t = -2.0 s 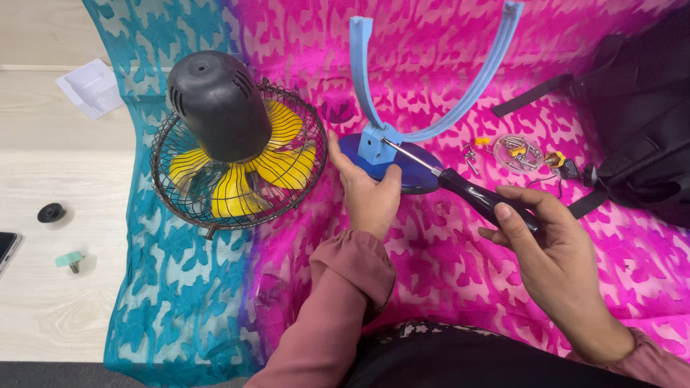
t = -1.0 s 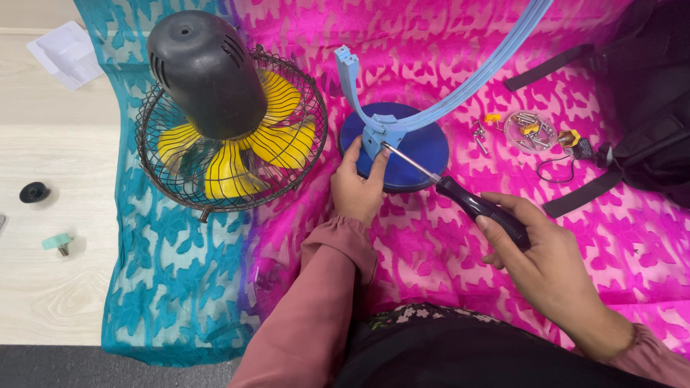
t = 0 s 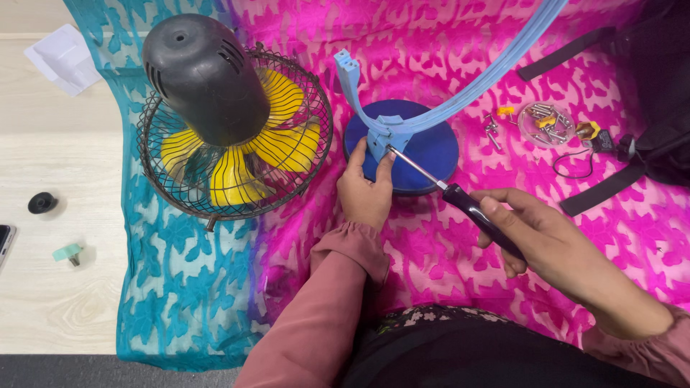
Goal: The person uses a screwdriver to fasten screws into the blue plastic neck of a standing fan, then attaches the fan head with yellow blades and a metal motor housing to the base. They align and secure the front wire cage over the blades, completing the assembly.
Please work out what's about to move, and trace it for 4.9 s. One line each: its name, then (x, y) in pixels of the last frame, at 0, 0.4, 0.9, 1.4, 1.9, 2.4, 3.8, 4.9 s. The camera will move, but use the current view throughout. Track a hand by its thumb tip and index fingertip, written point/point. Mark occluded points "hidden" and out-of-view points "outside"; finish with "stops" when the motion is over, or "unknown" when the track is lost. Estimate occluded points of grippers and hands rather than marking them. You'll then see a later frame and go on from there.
black-handled screwdriver: (458, 198) (459, 194) (446, 206) (443, 206) (452, 199) (450, 194) (458, 192) (466, 179)
right hand: (493, 209)/(476, 210) (477, 226)/(474, 187) (464, 251)/(477, 226) (473, 215)/(456, 219) (474, 207)/(461, 220) (484, 192)/(461, 192) (481, 181)/(455, 188) (494, 197)/(481, 180)

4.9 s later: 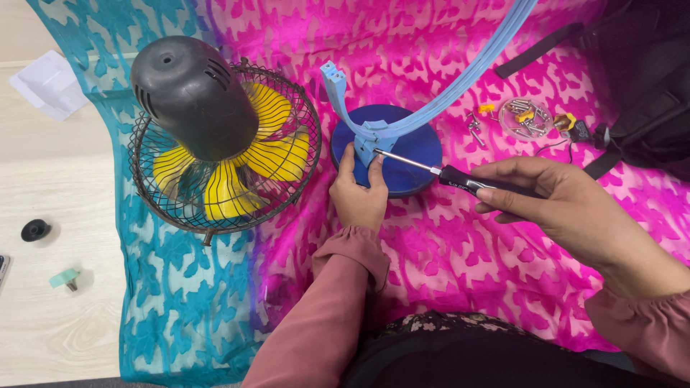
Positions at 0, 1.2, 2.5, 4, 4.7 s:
black-handled screwdriver: (458, 179) (449, 187) (456, 188) (464, 193) (459, 198)
right hand: (486, 195)/(473, 180) (471, 212)/(463, 196) (479, 209)/(473, 192) (484, 209)/(476, 192) (484, 198)/(471, 202)

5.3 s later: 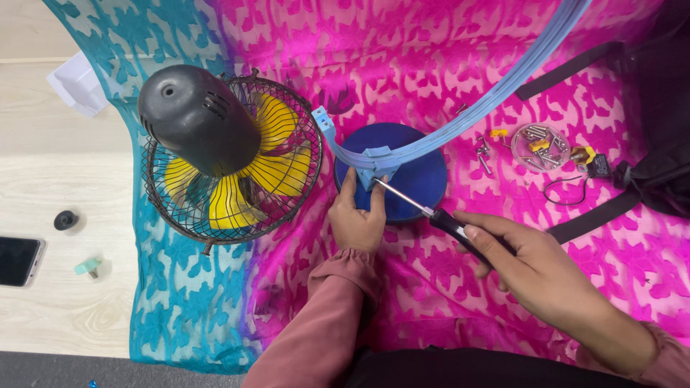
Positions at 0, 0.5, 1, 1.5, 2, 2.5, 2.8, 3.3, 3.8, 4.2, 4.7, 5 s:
blue plastic fan stand with U-shaped bracket: (377, 164) (376, 163) (376, 163) (375, 162) (375, 160) (379, 136) (388, 117) (385, 114) (385, 116) (381, 121) (392, 112) (393, 113)
black-handled screwdriver: (445, 222) (438, 225) (433, 235) (429, 248) (436, 232) (455, 200) (485, 159) (482, 166) (483, 166) (473, 177) (484, 170) (486, 169)
left hand: (381, 183)/(351, 169) (380, 179)/(349, 166) (381, 176)/(349, 163) (378, 181)/(352, 165) (377, 180)/(350, 164) (384, 146)/(365, 141) (393, 130)/(364, 101) (389, 129)/(371, 100) (383, 138)/(360, 96) (390, 138)/(359, 109) (386, 133)/(362, 93) (387, 132)/(375, 114)
right hand: (475, 239)/(465, 226) (456, 259)/(452, 224) (448, 270)/(450, 241) (457, 248)/(430, 242) (447, 255)/(439, 230) (474, 251)/(469, 199) (514, 194)/(509, 148) (539, 167)/(501, 168) (512, 200)/(513, 175) (500, 206)/(497, 180) (508, 204)/(508, 175) (513, 203)/(514, 178)

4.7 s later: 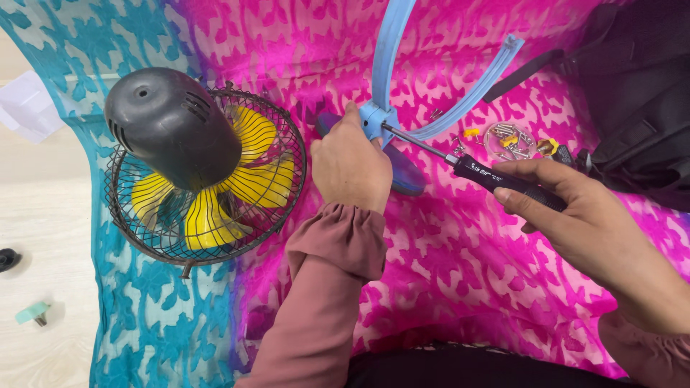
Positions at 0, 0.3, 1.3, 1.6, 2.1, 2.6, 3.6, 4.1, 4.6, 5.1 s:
black-handled screwdriver: (472, 169) (473, 169) (469, 172) (474, 174) (470, 178) (480, 167) (497, 165) (502, 169) (489, 165) (485, 164)
left hand: (374, 140)/(347, 103) (375, 139)/(361, 123) (375, 137)/(361, 119) (378, 140)/(361, 128) (379, 141)/(360, 108) (383, 138)/(365, 113) (390, 144)/(379, 120) stops
right hand: (500, 199)/(494, 173) (504, 198)/(499, 175) (521, 184)/(491, 168) (505, 215)/(498, 178) (519, 190)/(493, 177) (528, 182)/(504, 164) (545, 176)/(520, 158) (547, 188)/(527, 165) (524, 185)/(513, 160) (526, 183)/(512, 162)

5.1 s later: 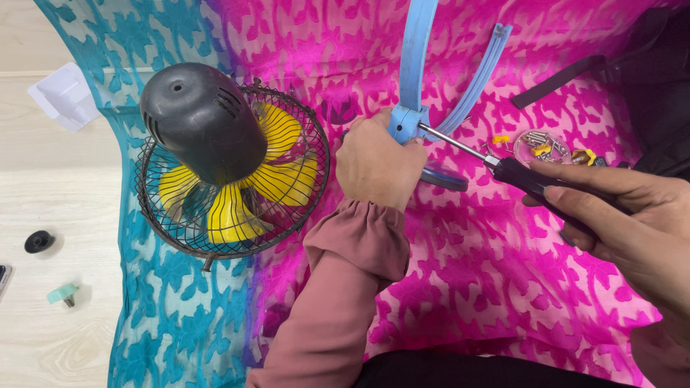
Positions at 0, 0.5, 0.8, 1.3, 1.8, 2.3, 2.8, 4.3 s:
blue plastic fan stand with U-shaped bracket: (409, 123) (409, 124) (409, 124) (411, 123) (409, 125) (406, 125) (408, 121) (388, 128)
black-handled screwdriver: (515, 174) (513, 174) (512, 175) (509, 179) (511, 178) (507, 180) (506, 184) (498, 166)
left hand: (417, 143)/(410, 123) (416, 141)/(407, 119) (416, 142)/(411, 122) (418, 139)/(408, 118) (411, 147)/(403, 127) (410, 148)/(405, 130) (413, 143)/(390, 122) (399, 146)/(368, 131)
right hand: (559, 195)/(545, 172) (562, 195)/(546, 174) (551, 195)/(538, 169) (541, 202)/(532, 173) (542, 211)/(533, 183) (533, 224)/(529, 182) (537, 225)/(531, 201) (578, 182)/(567, 163)

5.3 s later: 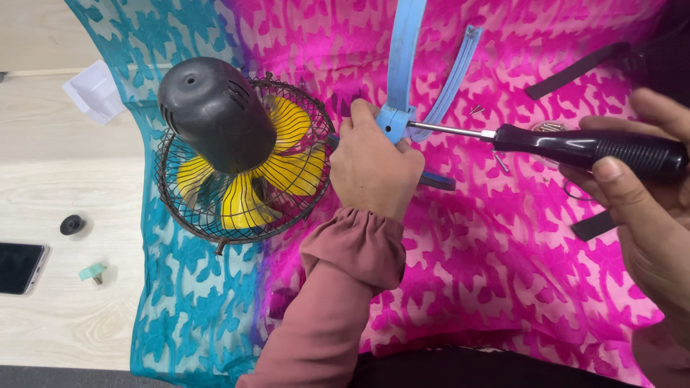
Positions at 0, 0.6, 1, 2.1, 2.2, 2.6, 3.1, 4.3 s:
blue plastic fan stand with U-shaped bracket: (396, 122) (399, 130) (399, 130) (400, 126) (397, 127) (398, 127) (396, 128) (413, 94)
black-handled screwdriver: (534, 142) (531, 157) (530, 161) (526, 168) (521, 172) (517, 166) (512, 169) (467, 186)
left hand: (403, 144)/(370, 116) (402, 152)/(374, 124) (403, 154)/(375, 124) (405, 151)/(373, 120) (403, 151)/(369, 118) (405, 153)/(371, 120) (405, 152)/(368, 122) (405, 123)/(392, 93)
right hand: (614, 164)/(637, 108) (579, 191)/(586, 139) (583, 184)/(587, 164) (605, 177)/(617, 144) (586, 200)/(603, 141) (597, 179)/(563, 164) (557, 212)/(567, 175) (483, 232)/(476, 209)

